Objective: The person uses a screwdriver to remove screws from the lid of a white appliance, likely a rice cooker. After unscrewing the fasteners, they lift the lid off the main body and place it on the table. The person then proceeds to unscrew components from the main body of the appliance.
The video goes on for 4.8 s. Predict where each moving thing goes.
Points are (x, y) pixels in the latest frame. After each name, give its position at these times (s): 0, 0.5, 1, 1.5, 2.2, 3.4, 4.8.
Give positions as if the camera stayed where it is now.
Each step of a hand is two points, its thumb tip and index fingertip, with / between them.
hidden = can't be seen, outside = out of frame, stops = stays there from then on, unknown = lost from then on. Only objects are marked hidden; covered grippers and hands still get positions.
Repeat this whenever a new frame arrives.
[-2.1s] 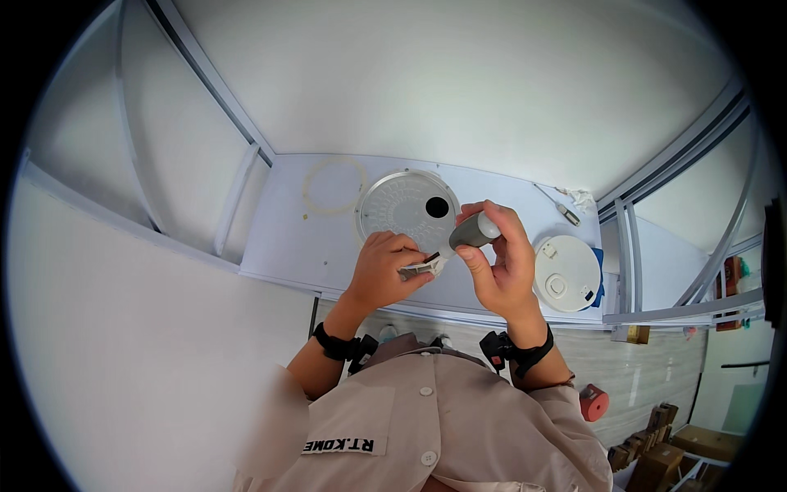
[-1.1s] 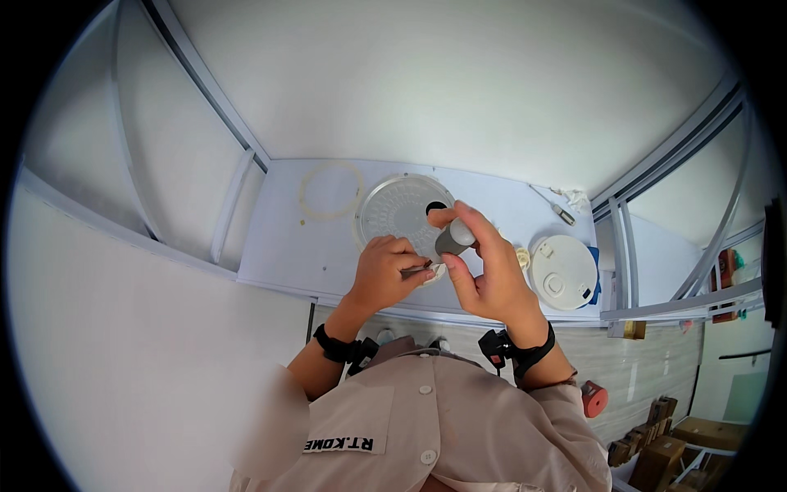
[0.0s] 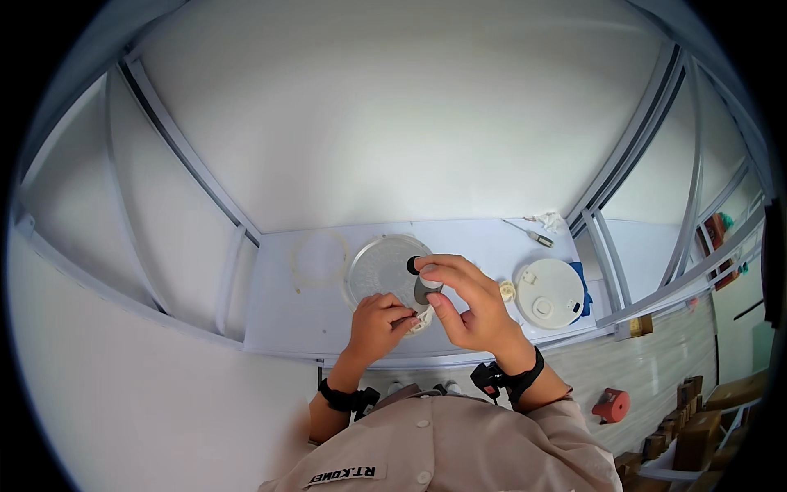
right hand: (421, 301)/(420, 276) (431, 296)/(416, 271) (446, 291)/(433, 263) (444, 294)/(441, 262) (432, 303)/(432, 271) (435, 299)/(432, 262) (414, 295)/(421, 240)

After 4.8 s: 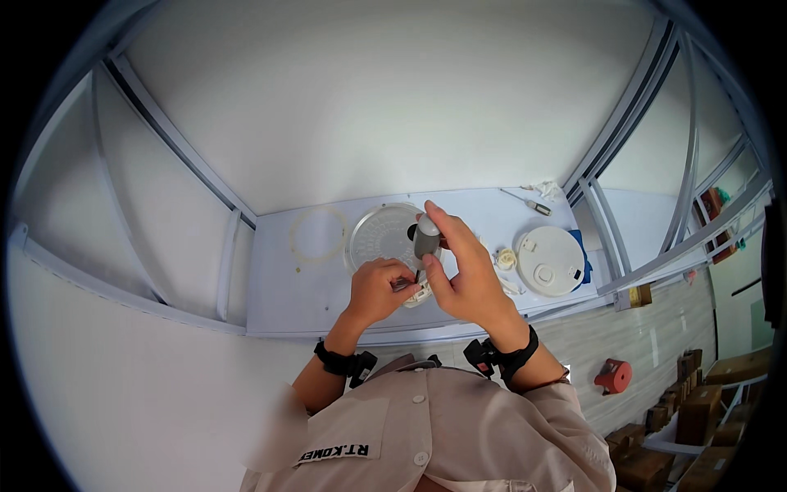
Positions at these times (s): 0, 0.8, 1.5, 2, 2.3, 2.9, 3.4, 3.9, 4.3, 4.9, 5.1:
large gray-handled screwdriver: (425, 244) (435, 233) (477, 220) (479, 222) (466, 227) (454, 228) (440, 236) (439, 236) (440, 236) (440, 240) (434, 246)
left hand: (417, 287)/(409, 282) (415, 286)/(409, 281) (419, 286)/(419, 276) (411, 289)/(416, 284) (377, 290)/(382, 288) (411, 286)/(407, 278) (419, 280)/(416, 273) (419, 279)/(420, 269) (419, 281)/(421, 271) stops
right hand: (420, 261)/(424, 203) (432, 251)/(445, 188) (476, 228)/(513, 175) (477, 230)/(515, 178) (464, 238)/(498, 183) (452, 239)/(478, 185) (439, 248)/(455, 195) (438, 249)/(455, 198) (436, 251)/(452, 201) (424, 254)/(454, 216) (421, 267)/(438, 222)

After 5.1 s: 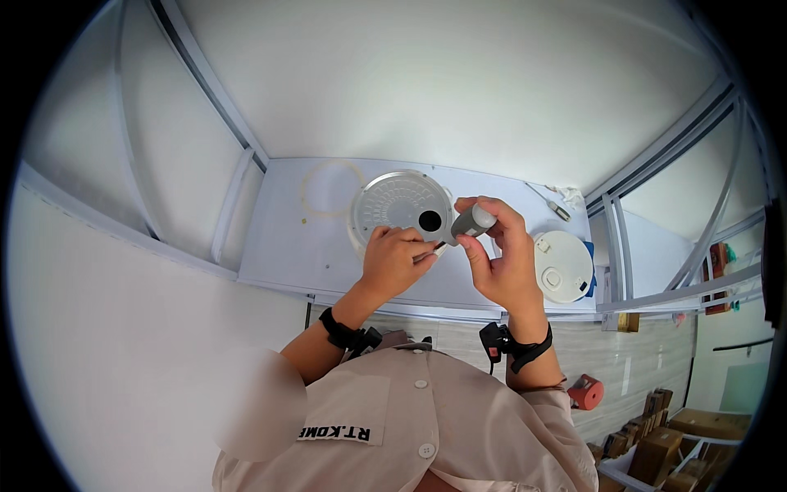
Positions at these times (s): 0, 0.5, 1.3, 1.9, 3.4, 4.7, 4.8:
large gray-handled screwdriver: (465, 226) (467, 224) (459, 242) (476, 228) (474, 247) stops
white rice cooker with round metal plate: (402, 215) (403, 216) (407, 215) (414, 212) (422, 223) stops
left hand: (432, 257)/(432, 252) (435, 253)/(433, 251) (424, 266)/(427, 259) (424, 270)/(437, 247) (434, 271)/(430, 268) stops
right hand: (447, 245)/(475, 203) (460, 232)/(473, 201) (459, 250)/(466, 215) (476, 230)/(487, 197) (477, 252)/(482, 214) (469, 253)/(477, 213) (470, 253)/(477, 213)

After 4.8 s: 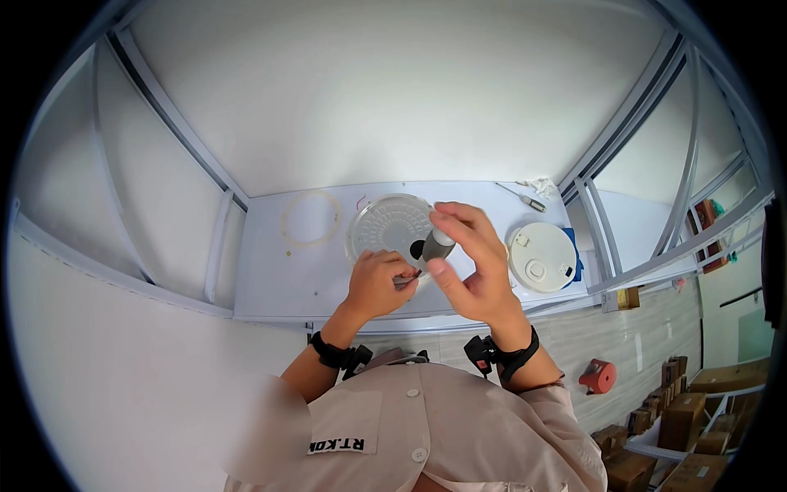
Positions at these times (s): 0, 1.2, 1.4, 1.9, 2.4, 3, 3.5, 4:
large gray-handled screwdriver: (434, 250) (450, 239) (456, 236) (471, 237) (486, 235) stops
left hand: (413, 280)/(409, 278) (417, 280)/(409, 280) (419, 280)/(407, 280) (412, 280)/(406, 275) (419, 283)/(410, 268) (413, 287)/(395, 278) (435, 283)/(433, 256) (424, 292)/(434, 268)
right hand: (437, 255)/(435, 216) (438, 249)/(477, 184) (446, 244)/(472, 189) (458, 244)/(483, 197) (475, 242)/(504, 196) stops

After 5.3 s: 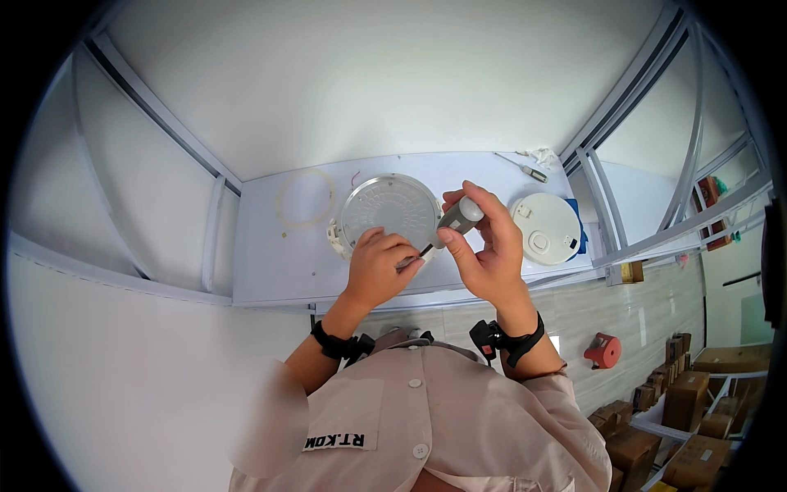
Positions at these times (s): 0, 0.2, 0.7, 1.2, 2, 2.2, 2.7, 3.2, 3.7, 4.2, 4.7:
large gray-handled screwdriver: (451, 224) (453, 223) (448, 233) (443, 227) (440, 228) (438, 233) (437, 231) (439, 229) (435, 231) (438, 229) (442, 230)
right hand: (440, 233)/(458, 184) (439, 234)/(460, 186) (423, 247)/(444, 202) (420, 242)/(443, 186) (439, 239)/(438, 205) (435, 248)/(436, 217) (433, 241)/(433, 208) (445, 237)/(436, 202) (439, 238)/(428, 202) (440, 240)/(436, 199) (436, 247)/(438, 205)

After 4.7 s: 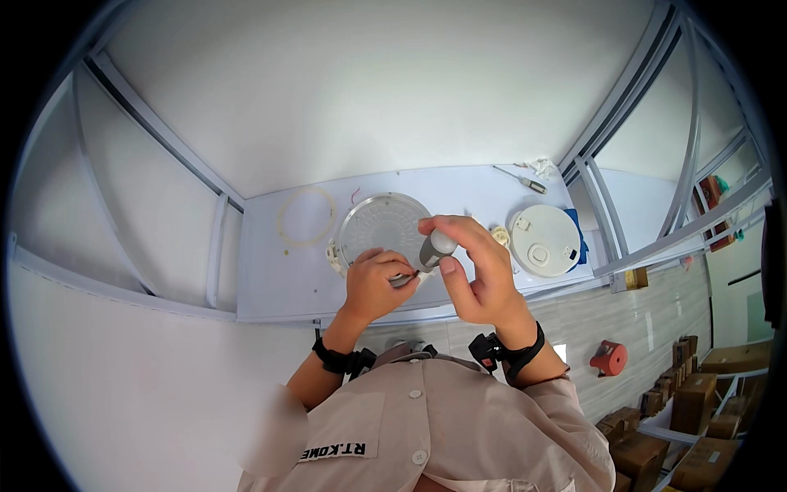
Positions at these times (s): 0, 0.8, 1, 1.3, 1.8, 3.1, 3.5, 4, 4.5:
large gray-handled screwdriver: (433, 251) (432, 245) (432, 245) (425, 244) (428, 237) (428, 240) (435, 237) (471, 219) (479, 213)
left hand: (414, 277)/(408, 276) (413, 277)/(409, 275) (415, 276)/(409, 275) (416, 276)/(409, 274) (414, 277)/(409, 274) (419, 277)/(409, 275) (419, 275)/(409, 274) (415, 273)/(412, 264) (433, 264)/(428, 240)
right hand: (428, 268)/(428, 227) (422, 260)/(427, 208) (434, 255)/(434, 205) (424, 257)/(425, 202) (422, 257)/(432, 190) (427, 254)/(429, 197) (435, 251)/(441, 195) (466, 230)/(493, 181) (470, 223)/(504, 182)

